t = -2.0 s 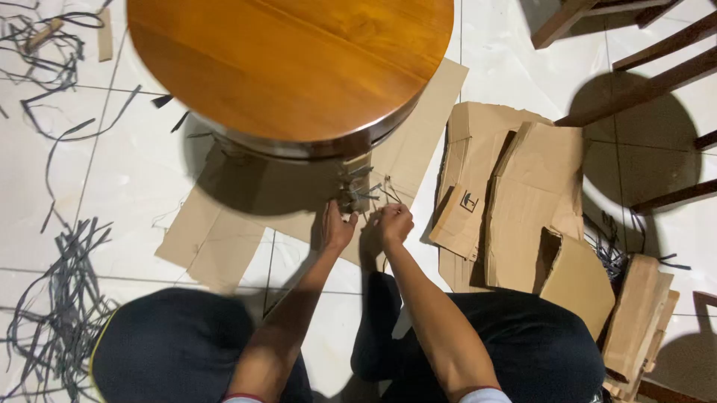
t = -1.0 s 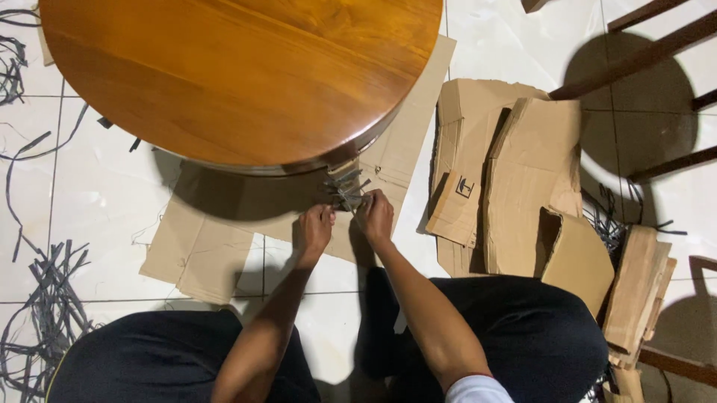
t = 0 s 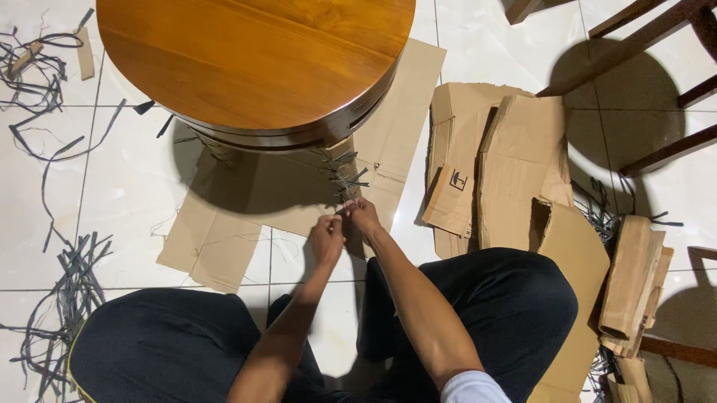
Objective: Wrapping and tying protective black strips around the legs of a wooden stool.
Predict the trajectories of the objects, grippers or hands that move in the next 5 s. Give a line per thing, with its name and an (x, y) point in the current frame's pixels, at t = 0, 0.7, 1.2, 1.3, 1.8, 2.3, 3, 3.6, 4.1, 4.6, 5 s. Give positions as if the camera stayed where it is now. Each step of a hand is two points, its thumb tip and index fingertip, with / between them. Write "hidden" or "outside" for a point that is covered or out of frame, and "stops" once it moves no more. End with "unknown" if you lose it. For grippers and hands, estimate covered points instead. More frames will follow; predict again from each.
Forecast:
left hand: (341, 220)/(343, 223) (343, 217)/(347, 223) (328, 210)/(336, 211) (327, 210)/(338, 210) (343, 209)/(346, 205) (342, 221)/(342, 221) (320, 209)/(318, 210) (333, 208)/(330, 212) (341, 207)/(337, 211) (345, 207)/(342, 210) (351, 207)/(348, 210)
right hand: (347, 204)/(344, 207) (350, 205)/(353, 205) (352, 206)/(354, 207) (354, 206)/(355, 209) (348, 207)/(357, 218) (350, 212)/(353, 214) (362, 202)/(358, 204) (359, 199)/(357, 201) (359, 205)/(357, 206) (347, 215)/(348, 220) (350, 211)/(352, 216)

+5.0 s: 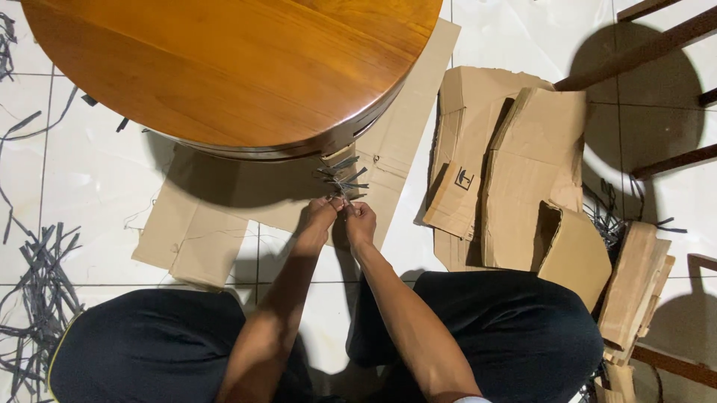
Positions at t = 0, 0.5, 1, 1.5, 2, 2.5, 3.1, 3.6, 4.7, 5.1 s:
round-seat wooden chair: (233, 63) (233, 63) (233, 63) (233, 63) (233, 63) (233, 63) (251, 16) (241, 19) (298, 21) (295, 36)
black tying strip: (345, 199) (343, 200) (342, 197) (342, 196) (344, 195) (226, 339) stops
left hand: (347, 198)/(343, 202) (340, 202)/(339, 204) (336, 201)/(330, 198) (340, 201)/(336, 199) (324, 193)/(322, 197) (174, 182)/(183, 156) (153, 50)/(148, 70) (159, 82)/(156, 89) (205, 76)/(182, 98) (276, 139)/(232, 149)
right hand: (346, 203)/(347, 208) (348, 201)/(348, 203) (347, 195)/(345, 203) (345, 197)/(344, 204) (365, 187)/(363, 191) (438, 66)/(427, 68) (435, 31)/(417, 46) (422, 28)/(418, 60) (438, 76)/(443, 103) (462, 65)/(457, 87)

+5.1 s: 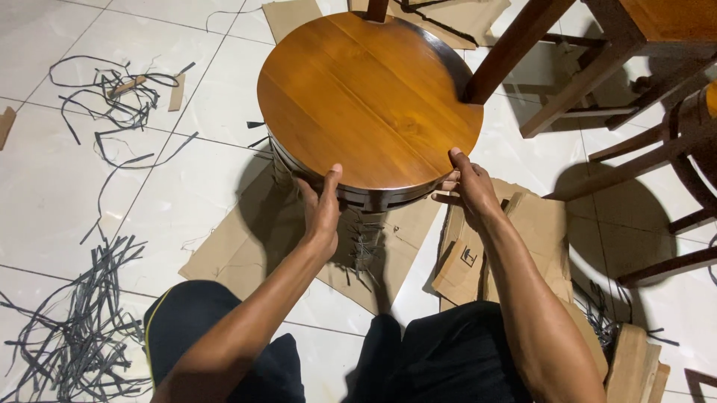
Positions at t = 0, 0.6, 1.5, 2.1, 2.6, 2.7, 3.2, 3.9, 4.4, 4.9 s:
round-seat wooden chair: (371, 110) (337, 87) (345, 93) (344, 92) (342, 92) (342, 93) (338, 90) (324, 95) (320, 107) (323, 100)
flat cardboard sheet: (314, 229) (305, 205) (310, 208) (310, 208) (310, 208) (310, 208) (309, 202) (313, 194) stops
left hand: (339, 167)/(299, 181) (272, 118)/(251, 124) (317, 154)/(267, 150) (330, 158)/(272, 154) (324, 157)/(268, 153) (322, 156)/(268, 150) (304, 141)/(252, 128) (261, 120)/(223, 100) (257, 128)/(227, 119) (293, 143)/(257, 143)
right hand: (453, 149)/(451, 167) (386, 142)/(380, 163) (438, 122)/(452, 108) (431, 113)/(456, 89) (427, 109)/(444, 96) (427, 108)/(444, 97) (421, 108)/(443, 99) (400, 121)/(419, 108) (398, 114)/(422, 91) (398, 118)/(412, 101)

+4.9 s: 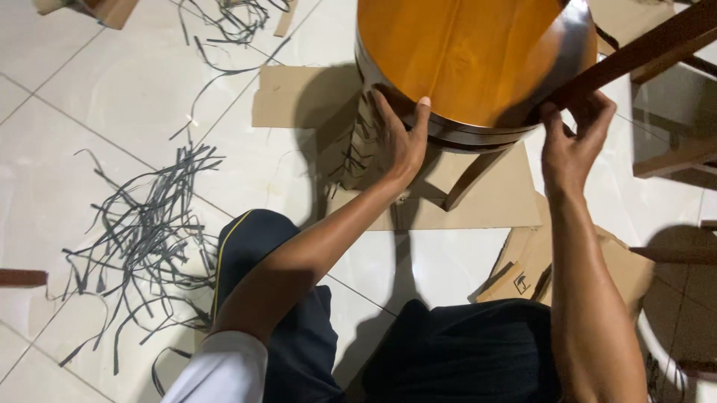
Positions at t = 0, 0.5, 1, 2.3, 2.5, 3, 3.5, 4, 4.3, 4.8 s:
round-seat wooden chair: (476, 65) (482, 67) (482, 75) (647, 316) stops
flat cardboard sheet: (403, 162) (420, 163) (430, 164) (648, 318) stops
left hand: (425, 104)/(378, 93) (423, 94)/(379, 83) (431, 104)/(390, 88) outside outside outside outside outside (639, 384)/(637, 393) (630, 373)/(627, 381)
right hand: (552, 110)/(582, 95) (564, 95)/(591, 101) (573, 134)/(594, 116) (476, 356)/(466, 353) (502, 377)/(484, 381) outside outside outside outside outside

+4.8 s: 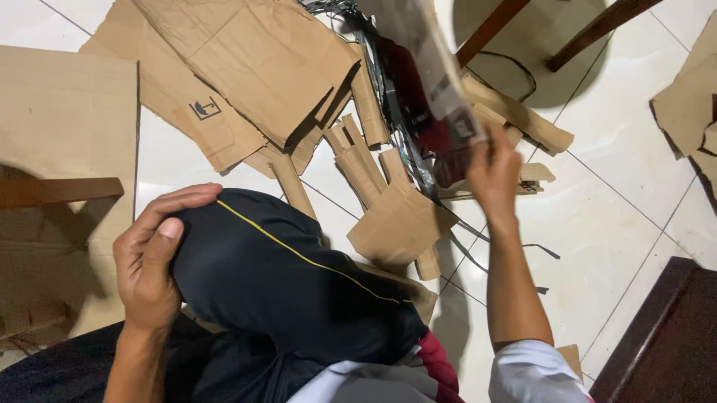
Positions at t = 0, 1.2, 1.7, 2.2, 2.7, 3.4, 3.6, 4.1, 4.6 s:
large cardboard piece with curved edge: (420, 78) (323, 113) stops
curled cardboard wrapping piece: (427, 261) (416, 259) (473, 271) (536, 233) hidden outside outside outside outside
left hand: (178, 223)/(211, 199) (200, 217)/(229, 196) (208, 234)/(232, 210) (276, 296)/(276, 261) (125, 305)/outside outside outside outside outside
right hand: (475, 143)/(472, 120) (406, 271)/(423, 253) (480, 303)/(488, 272) (561, 245)/(602, 203) outside outside outside outside outside

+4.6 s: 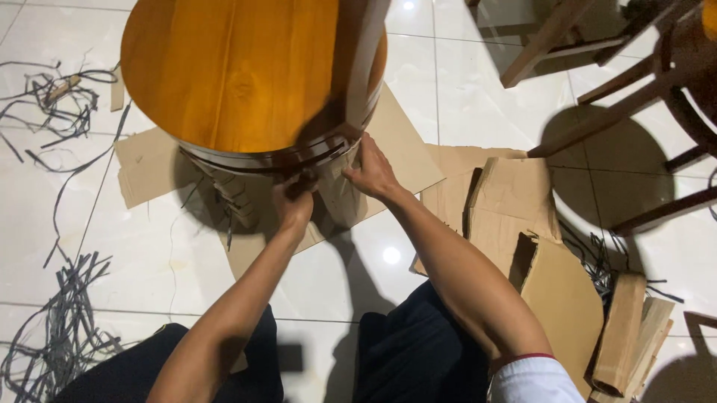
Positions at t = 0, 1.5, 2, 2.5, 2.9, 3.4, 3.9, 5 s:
round-seat wooden chair: (253, 78) (253, 78) (253, 78) (253, 78) (253, 78) (253, 78) (232, 78) (240, 78)
curled cardboard wrapping piece: (336, 190) (322, 200) (328, 209) (329, 206) (324, 199) (317, 193) (296, 189) (304, 190)
left hand: (302, 183)/(299, 184) (345, 209)/(318, 199) (321, 210)/(323, 204) (331, 189)/(330, 181) (346, 189)/(344, 184) (310, 167)/(312, 167) (265, 161)/(270, 163) (284, 174)/(291, 172)
right hand: (345, 169)/(352, 140) (313, 187)/(319, 180) (308, 200)/(310, 186) (322, 205)/(319, 188) (315, 202)/(327, 185) (306, 191)/(320, 177) (290, 188)/(304, 175) (292, 195)/(301, 169)

